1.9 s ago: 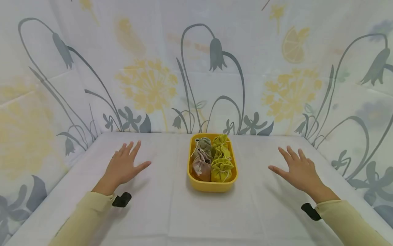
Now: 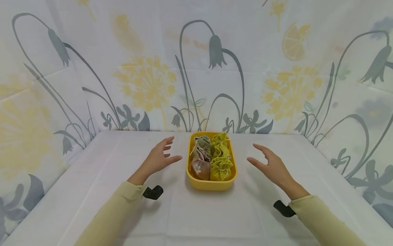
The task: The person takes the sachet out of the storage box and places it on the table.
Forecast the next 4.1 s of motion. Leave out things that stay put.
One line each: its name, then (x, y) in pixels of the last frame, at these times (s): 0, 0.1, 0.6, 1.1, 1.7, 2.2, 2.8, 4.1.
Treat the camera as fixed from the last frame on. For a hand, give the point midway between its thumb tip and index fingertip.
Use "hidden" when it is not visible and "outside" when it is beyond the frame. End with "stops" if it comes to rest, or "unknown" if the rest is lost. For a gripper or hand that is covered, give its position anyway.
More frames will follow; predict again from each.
yellow-green drawstring sachet: (220, 169) (220, 169) (220, 169) (220, 169) (220, 169) (220, 169) (219, 170) (220, 159)
left hand: (180, 147) (182, 147) (190, 150) (192, 153) stops
right hand: (252, 151) (250, 151) (242, 151) (234, 153) (225, 158) (223, 162) (223, 162) (228, 145)

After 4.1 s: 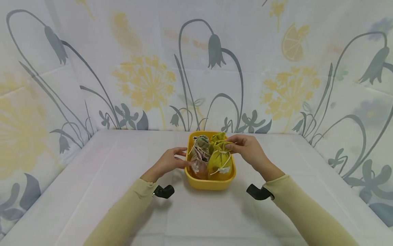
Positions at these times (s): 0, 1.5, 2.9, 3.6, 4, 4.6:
yellow-green drawstring sachet: (219, 159) (245, 141) (242, 146) (242, 147) (243, 140) (243, 140)
right hand: (226, 144) (252, 125) (249, 133) (253, 136) (255, 140) (253, 144)

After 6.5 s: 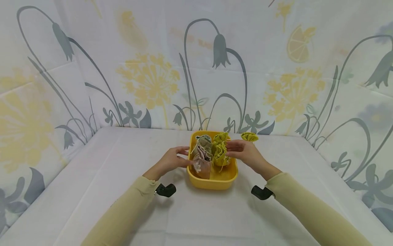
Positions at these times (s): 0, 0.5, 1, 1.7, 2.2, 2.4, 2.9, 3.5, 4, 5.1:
yellow-green drawstring sachet: (222, 155) (222, 155) (222, 157) (222, 156) (224, 153) (228, 152) (242, 152) (255, 151) (266, 148) (264, 148)
right hand: (227, 149) (222, 149) (223, 150) (226, 144) (232, 138) (235, 136) (249, 136) (265, 135) (274, 132) (274, 136)

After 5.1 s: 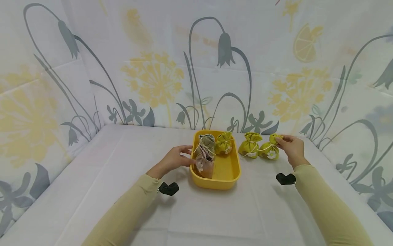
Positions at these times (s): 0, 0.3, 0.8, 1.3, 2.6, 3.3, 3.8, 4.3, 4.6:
right hand: (278, 137) (279, 138) (283, 142) (276, 146) (241, 134) (234, 131) (228, 135) stops

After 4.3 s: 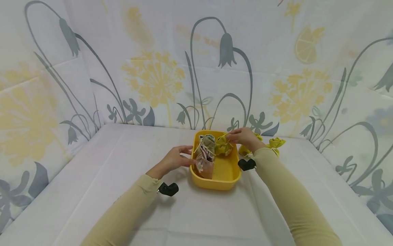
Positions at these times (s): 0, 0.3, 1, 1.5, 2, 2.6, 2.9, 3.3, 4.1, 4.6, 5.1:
yellow-green drawstring sachet: (223, 145) (224, 144) (226, 144) (234, 149) (252, 151) (257, 156) (255, 158) (254, 159) stops
right hand: (228, 135) (229, 134) (233, 130) (243, 135) (260, 138) (265, 142) (263, 144) (263, 146) (265, 140) (256, 138) (240, 138)

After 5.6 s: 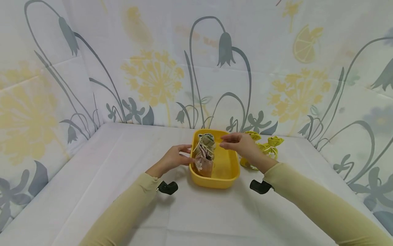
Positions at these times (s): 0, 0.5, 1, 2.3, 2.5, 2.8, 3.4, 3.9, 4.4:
pink drawstring sachet: (203, 164) (203, 164) (204, 164) (213, 156) (218, 155) (226, 156) (251, 160) (271, 159) (280, 158)
right hand: (222, 142) (210, 152) (207, 155) (224, 145) (230, 143) (238, 144) (263, 148) (283, 148) (293, 147)

